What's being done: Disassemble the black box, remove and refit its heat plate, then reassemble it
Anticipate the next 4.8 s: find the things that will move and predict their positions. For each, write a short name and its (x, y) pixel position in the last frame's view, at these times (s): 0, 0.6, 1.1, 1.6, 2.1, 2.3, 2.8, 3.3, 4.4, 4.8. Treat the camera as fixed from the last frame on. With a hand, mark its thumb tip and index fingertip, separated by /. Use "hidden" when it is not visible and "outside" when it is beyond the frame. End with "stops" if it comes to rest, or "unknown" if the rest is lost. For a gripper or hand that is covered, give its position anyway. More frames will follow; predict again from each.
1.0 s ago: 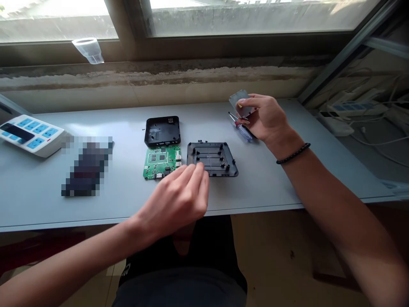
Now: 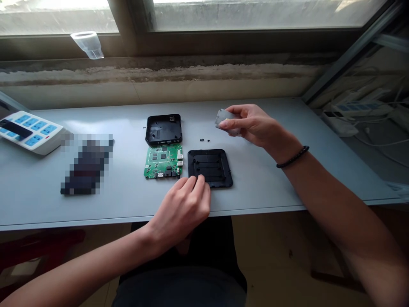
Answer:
metal heat plate with yellow pad: (228, 122) (226, 129) (217, 140) (209, 141) (206, 140) (208, 141) (212, 158) (210, 160) (206, 163) (205, 163)
left hand: (195, 188)/(202, 188) (200, 158)/(198, 160) (210, 136)/(205, 155) (200, 135)/(191, 154) (199, 134)/(196, 153) (199, 134)/(191, 154) (193, 147)/(193, 150) (191, 147)/(188, 151) (185, 133)/(177, 150) (185, 134)/(176, 148)
right hand: (218, 127)/(224, 124) (216, 137)/(219, 131) (207, 150)/(209, 140) (203, 154)/(205, 134) (205, 150)/(202, 136) (205, 151)/(206, 140) (214, 167)/(209, 156) (212, 169)/(210, 158) (207, 172)/(209, 164) (207, 173)/(209, 164)

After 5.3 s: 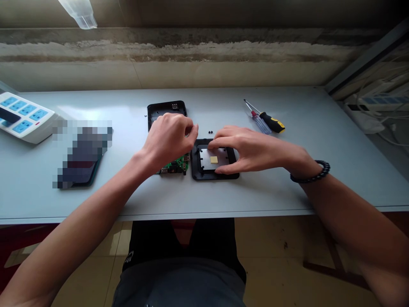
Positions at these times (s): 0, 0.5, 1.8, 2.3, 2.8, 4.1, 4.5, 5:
black and yellow screwdriver: (266, 118) (266, 118) (266, 118) (272, 112) (278, 106) (261, 104) (259, 103) (262, 96)
left hand: (195, 126)/(183, 142) (196, 128)/(185, 144) (199, 130)/(198, 138) (207, 127)/(211, 133) (204, 132)/(210, 136) (206, 136)/(208, 136) (208, 139)/(209, 134) (207, 128)/(205, 124)
right hand: (216, 170)/(216, 160) (216, 171)/(215, 159) (265, 121)/(277, 127) unknown

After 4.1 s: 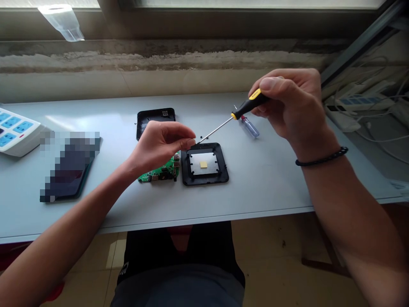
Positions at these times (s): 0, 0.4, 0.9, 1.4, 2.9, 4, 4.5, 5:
black and yellow screwdriver: (239, 113) (237, 111) (240, 106) (236, 105) (230, 111) (228, 122) (229, 125) (201, 117)
small black screw: (194, 144) (195, 139) (194, 133) (192, 128) (186, 124) (200, 141) (198, 155) (191, 156)
left hand: (194, 143)/(196, 142) (196, 145)/(196, 141) (194, 135)/(192, 131) (193, 132)/(191, 127) (188, 126)/(189, 123) (199, 139)/(202, 146) (184, 139)/(193, 141) (187, 134)/(195, 136)
right hand: (255, 87)/(257, 103) (255, 85)/(256, 99) (263, 79)/(257, 92) (260, 78)/(256, 90) (246, 100)/(241, 101) (231, 105)/(243, 108) (229, 99)/(237, 112) (198, 92)/(204, 101)

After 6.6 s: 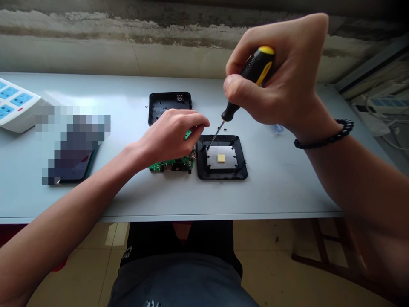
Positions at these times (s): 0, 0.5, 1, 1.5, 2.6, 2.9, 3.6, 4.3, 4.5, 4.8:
black and yellow screwdriver: (231, 107) (231, 107) (230, 108) (231, 109) (230, 115) (225, 116) (229, 114) stops
left hand: (201, 127)/(209, 131) (201, 127)/(209, 132) (201, 128)/(209, 132) (200, 136)/(210, 141) (199, 144)/(204, 151) (200, 144)/(204, 152) (202, 145)/(204, 153) (204, 145)/(204, 155) (207, 152)/(202, 149) (208, 182)/(213, 138)
right hand: (229, 80)/(236, 85) (232, 87)/(239, 88) (225, 89)/(238, 89) (228, 87)/(235, 90) (221, 99)/(232, 110) (220, 100)/(225, 107) (227, 99)/(231, 106) (241, 103)/(232, 98) (240, 98)/(234, 97) (238, 100)/(233, 98)

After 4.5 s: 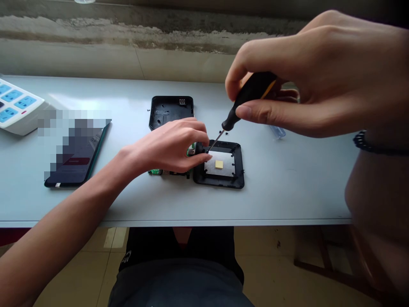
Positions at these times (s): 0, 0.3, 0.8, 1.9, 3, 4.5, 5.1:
left hand: (209, 156)/(204, 153) (209, 186)/(215, 141) (208, 184)/(205, 155) (213, 184)/(203, 156) stops
right hand: (244, 106)/(236, 102) (242, 107)/(236, 103) (239, 105)/(232, 108) (216, 92)/(245, 104) (226, 104)/(230, 96) (224, 111)/(243, 98) (218, 117)/(237, 114)

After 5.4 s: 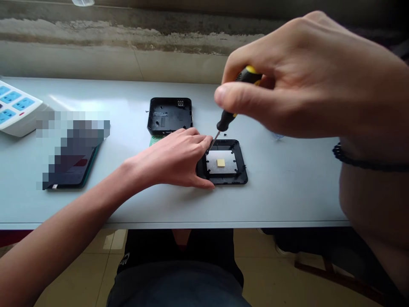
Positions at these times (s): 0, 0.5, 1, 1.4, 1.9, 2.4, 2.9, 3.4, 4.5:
right hand: (223, 88)/(238, 107) (241, 108)/(224, 119) (221, 118)/(212, 121) (213, 121)/(210, 125) (218, 114)/(229, 119) (211, 114)/(234, 109) (226, 109)/(231, 109) (219, 108)/(229, 120) (214, 105)/(241, 111)

